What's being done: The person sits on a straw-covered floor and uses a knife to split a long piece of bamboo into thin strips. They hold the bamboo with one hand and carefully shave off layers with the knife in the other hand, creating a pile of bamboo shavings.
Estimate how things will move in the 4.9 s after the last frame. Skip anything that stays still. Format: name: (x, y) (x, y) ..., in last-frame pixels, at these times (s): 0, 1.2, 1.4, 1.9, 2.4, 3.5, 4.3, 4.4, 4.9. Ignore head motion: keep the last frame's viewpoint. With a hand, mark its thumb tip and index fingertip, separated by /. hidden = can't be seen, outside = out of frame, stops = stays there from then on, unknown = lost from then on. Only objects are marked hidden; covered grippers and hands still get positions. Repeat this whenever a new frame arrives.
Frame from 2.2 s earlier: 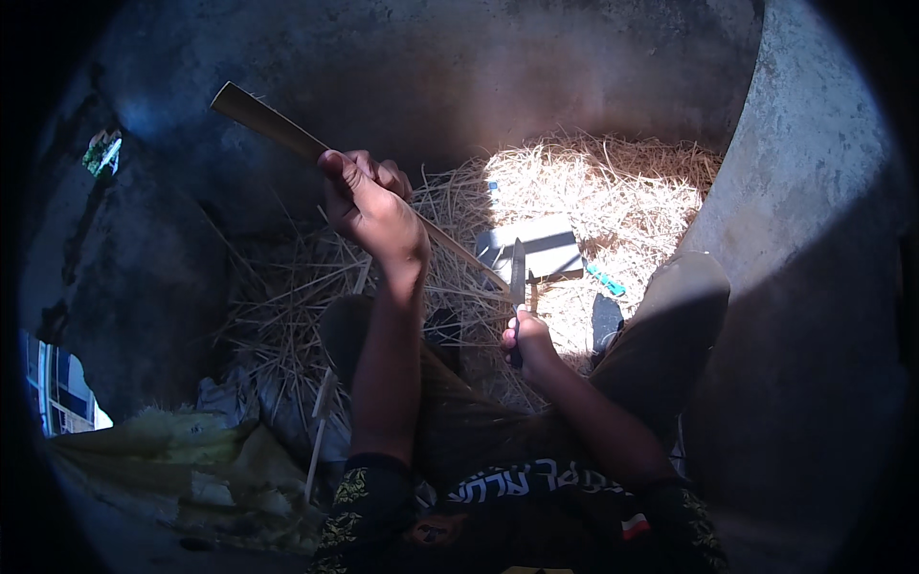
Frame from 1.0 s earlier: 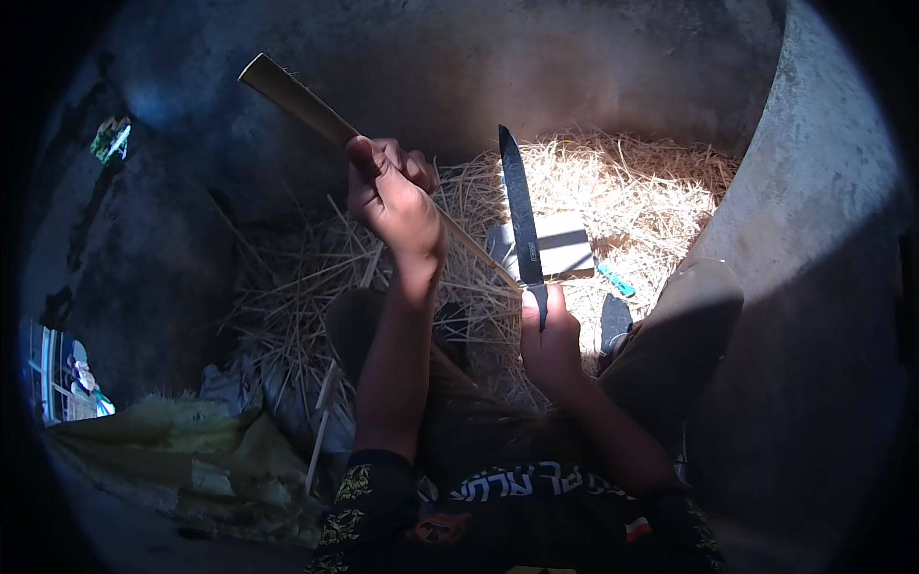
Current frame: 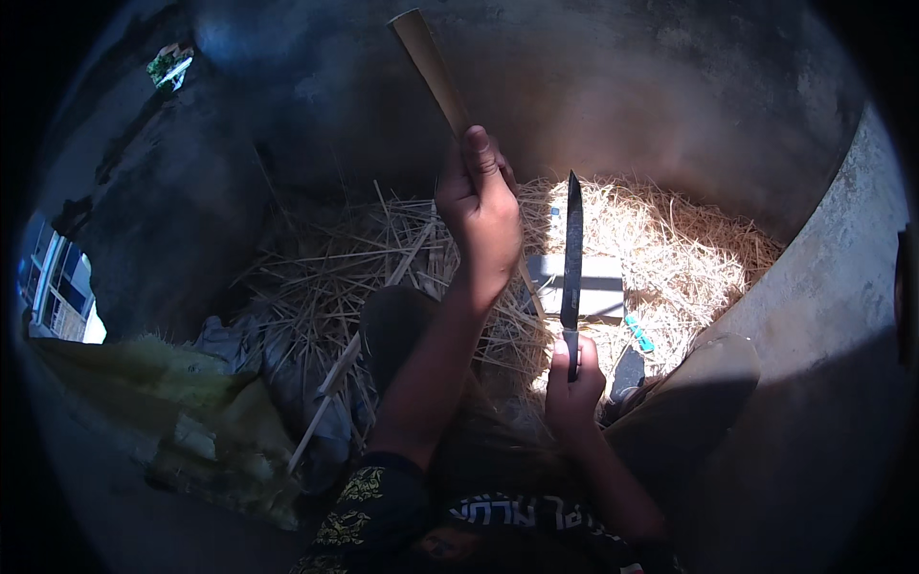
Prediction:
long bamboo strip: (480, 155) (471, 174) (479, 171) (502, 153) (501, 167) (495, 171) (501, 170) (486, 172) (474, 170)
large dark-bladed knife: (572, 278) (547, 274) (549, 273) (569, 269) (654, 241) (651, 213) (560, 325) (565, 283) (578, 316)
left hand: (481, 133)/(501, 164) (451, 138)/(483, 169) (462, 142)/(493, 174) (501, 136)/(522, 170) (495, 122)/(501, 130) (490, 128)/(490, 126) (493, 128)/(494, 129) (474, 126)/(475, 129) (451, 122)/(466, 129)
right hand: (562, 348)/(560, 353) (552, 334)/(553, 336) (544, 338)/(545, 341) (564, 335)/(560, 343) (600, 318)/(597, 314) (608, 277)/(603, 273) (554, 340)/(565, 352) (562, 315)/(566, 325) (561, 338)/(557, 350)

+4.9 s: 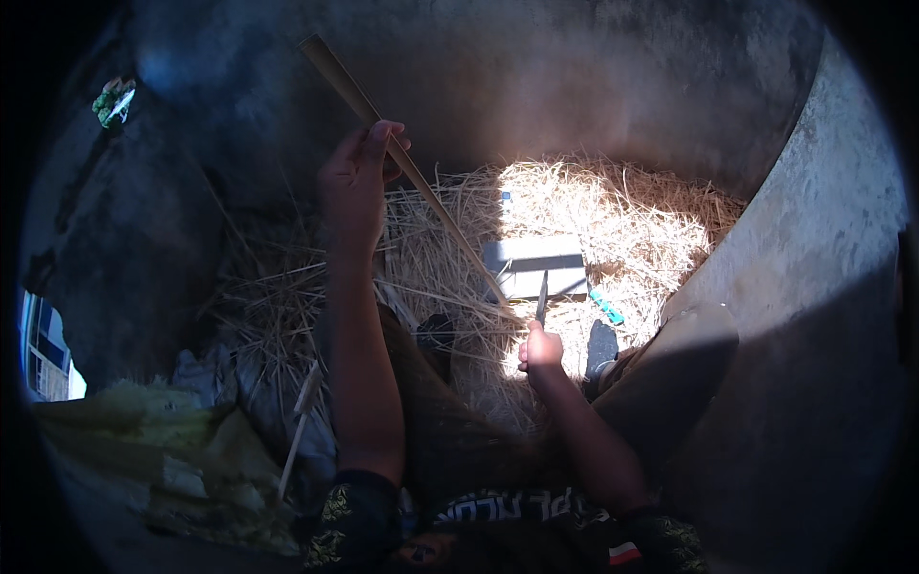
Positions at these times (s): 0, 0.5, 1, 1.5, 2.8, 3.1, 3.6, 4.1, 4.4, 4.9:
long bamboo strip: (411, 169) (411, 174) (409, 177) (431, 168) (438, 180) (416, 173) (429, 209) (450, 187) (455, 186) (454, 195)
large dark-bladed knife: (543, 300) (524, 290) (538, 265) (511, 232) (531, 228) (584, 189) (522, 264) (511, 283) (506, 284) (500, 276)
left hand: (381, 123)/(399, 128) (387, 131)/(401, 135) (387, 135)/(397, 142) (422, 139)/(433, 146) (439, 155)/(455, 162) (391, 133)/(410, 144) (376, 135)/(400, 153) (438, 135)/(454, 148) (445, 138)/(459, 152) (442, 152)/(460, 157)
right hand: (528, 324)/(526, 337) (520, 327)/(527, 337) (534, 306)/(536, 323) (497, 278)/(499, 276) (509, 273)/(507, 275) (544, 239)/(537, 238) (513, 300)/(511, 313) (522, 302)/(508, 319) (520, 303)/(502, 327) (513, 298)/(496, 326)

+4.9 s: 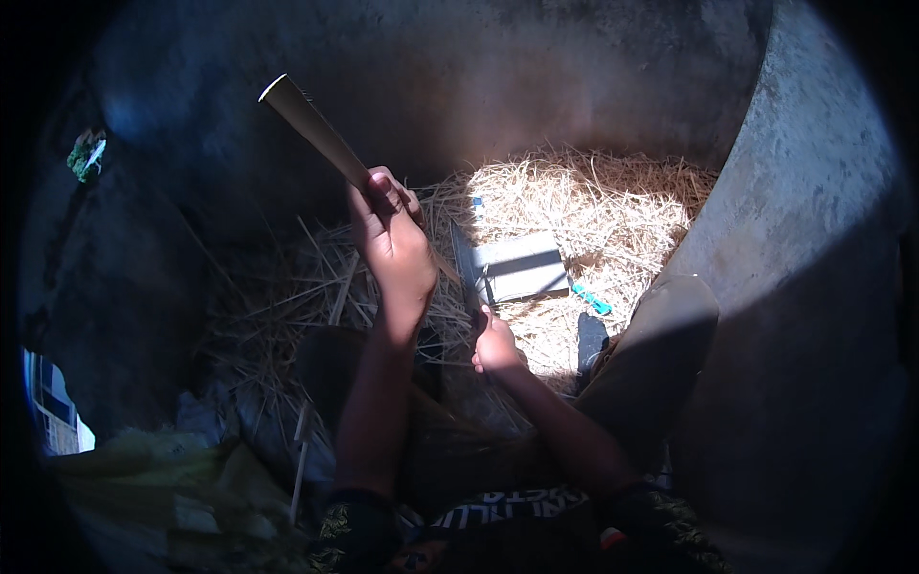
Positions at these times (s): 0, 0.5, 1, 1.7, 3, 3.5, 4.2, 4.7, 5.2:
long bamboo strip: (395, 215) (395, 223) (419, 238) (412, 237) (394, 234) (386, 258) (357, 221) (352, 164) (306, 191)
large dark-bladed knife: (470, 283) (454, 271) (476, 284) (455, 266) (491, 312) (499, 307) (504, 301) (507, 299) (483, 283)
left hand: (376, 175)/(396, 177) (366, 180)/(387, 187) (345, 188)/(389, 201) (330, 182)/(373, 197) (301, 179)/(347, 199) (231, 235)/(302, 231) (268, 168)/(297, 149) (370, 162)/(388, 148) (305, 192)/(347, 217)
right hand: (485, 303)/(473, 333) (476, 295)/(460, 322) (489, 298)/(484, 320) (477, 294)/(467, 307) (487, 327)/(493, 332) (492, 330)/(506, 329) (503, 319)/(508, 332) (504, 321)/(511, 332) (488, 313)/(492, 325)

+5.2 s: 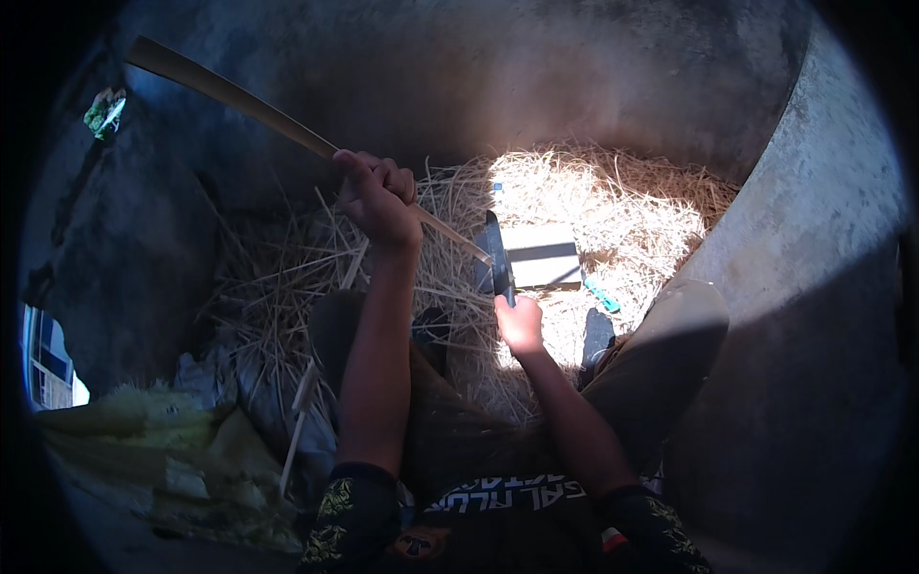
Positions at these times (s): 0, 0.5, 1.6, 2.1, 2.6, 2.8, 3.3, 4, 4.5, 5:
long bamboo strip: (336, 154) (343, 160) (350, 167) (343, 162) (354, 154) (349, 154) (319, 172) (343, 163) (327, 169) (336, 163)
large dark-bladed knife: (500, 267) (515, 259) (498, 263) (497, 245) (539, 224) (500, 266) (502, 229) (512, 270) (509, 238) (518, 230)
left hand: (335, 154)/(374, 184) (336, 165)/(380, 193) (346, 172)/(390, 200) (338, 172)/(383, 200) (345, 166)/(391, 198) (340, 164)/(386, 196) (316, 175)/(359, 200) (334, 168)/(382, 198) (319, 178)/(370, 203) (328, 173)/(376, 201)
right hand: (501, 298)/(504, 310) (513, 299)/(518, 304) (507, 305)/(514, 309) (503, 290)/(508, 297) (522, 280)/(522, 283) (504, 304)/(510, 310) (504, 277)/(509, 282) (514, 305)/(521, 308) (509, 288)/(514, 289) (512, 288)/(517, 284)

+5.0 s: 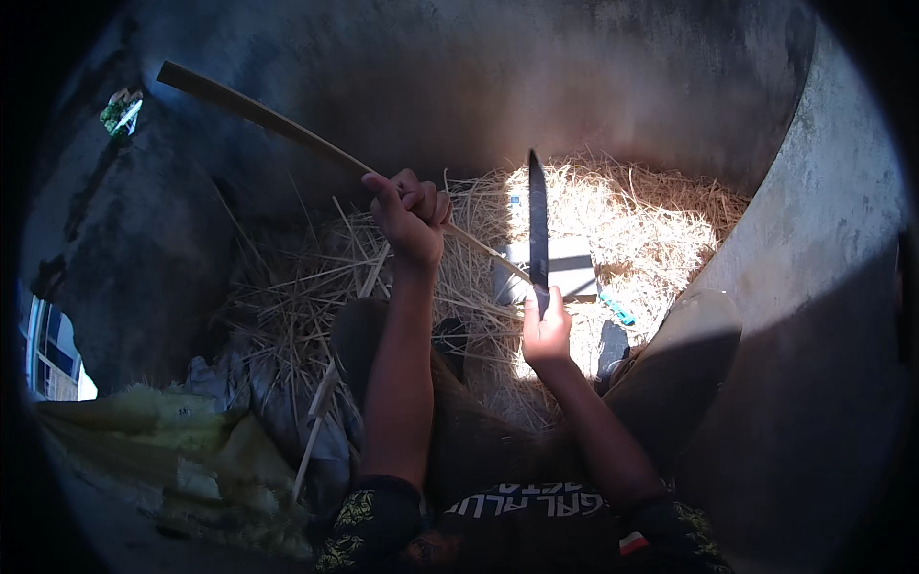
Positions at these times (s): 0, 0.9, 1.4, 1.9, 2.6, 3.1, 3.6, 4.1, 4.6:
long bamboo strip: (365, 171) (375, 160) (383, 155) (372, 159) (374, 160) (380, 171) (384, 180) (381, 177) (382, 171)
large dark-bladed knife: (538, 241) (530, 255) (536, 246) (517, 287) (534, 287) (544, 304) (538, 266) (536, 270) (547, 250)
left hand: (358, 180)/(403, 209) (367, 169)/(414, 202) (376, 162)/(420, 194) (366, 162)/(410, 184) (369, 163)/(411, 188) (370, 173)/(413, 200) (382, 182)/(421, 209) (379, 181)/(421, 206) (375, 178)/(417, 203)
right hand: (532, 297)/(537, 294) (523, 302)/(529, 300) (525, 299)/(533, 296) (518, 301)/(524, 307) (527, 303)/(533, 318) (531, 325)/(538, 341) (531, 319)/(532, 327) (533, 314)/(539, 321) (526, 303)/(534, 304)

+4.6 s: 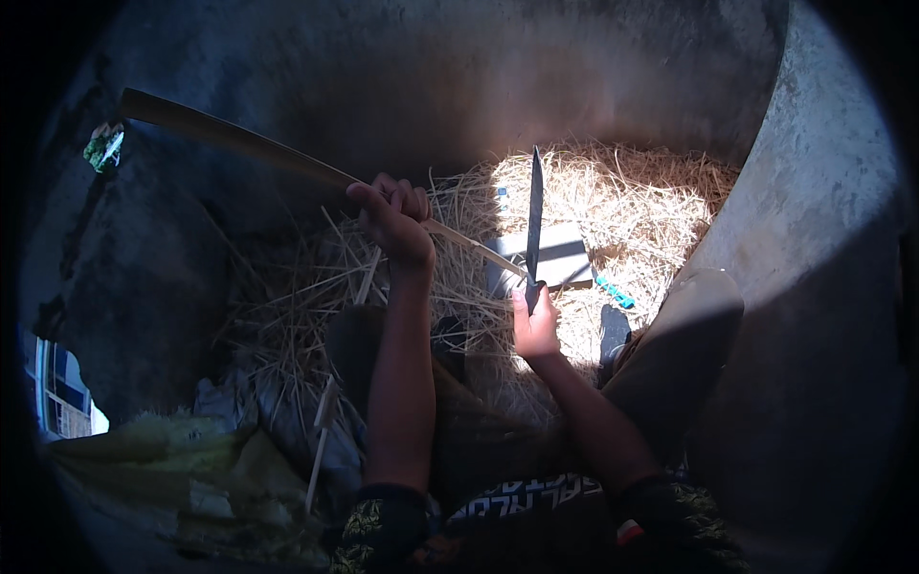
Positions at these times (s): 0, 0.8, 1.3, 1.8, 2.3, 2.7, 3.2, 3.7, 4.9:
long bamboo strip: (350, 182) (344, 190) (345, 248) (279, 350) (301, 261) (373, 212) (332, 190) (332, 195) (342, 195)
large dark-bladed knife: (533, 241) (531, 297) (494, 264) (558, 281) (555, 236) (545, 234) (518, 294) (520, 234) (546, 235)
left hand: (343, 191)/(390, 210) (333, 199)/(386, 213) (206, 282)/(279, 266) (122, 439)/(188, 418) (239, 285)/(325, 254) (369, 218)/(426, 223) (326, 195)/(379, 210) (326, 204)/(383, 215) (339, 201)/(392, 215)
right hand: (516, 297)/(525, 297) (529, 321)/(535, 339) (505, 308)/(516, 315) (548, 290)/(546, 305) (545, 279)/(540, 296) (540, 270)/(537, 288) (510, 304)/(518, 328) (509, 300)/(510, 325) (539, 299)/(529, 316)

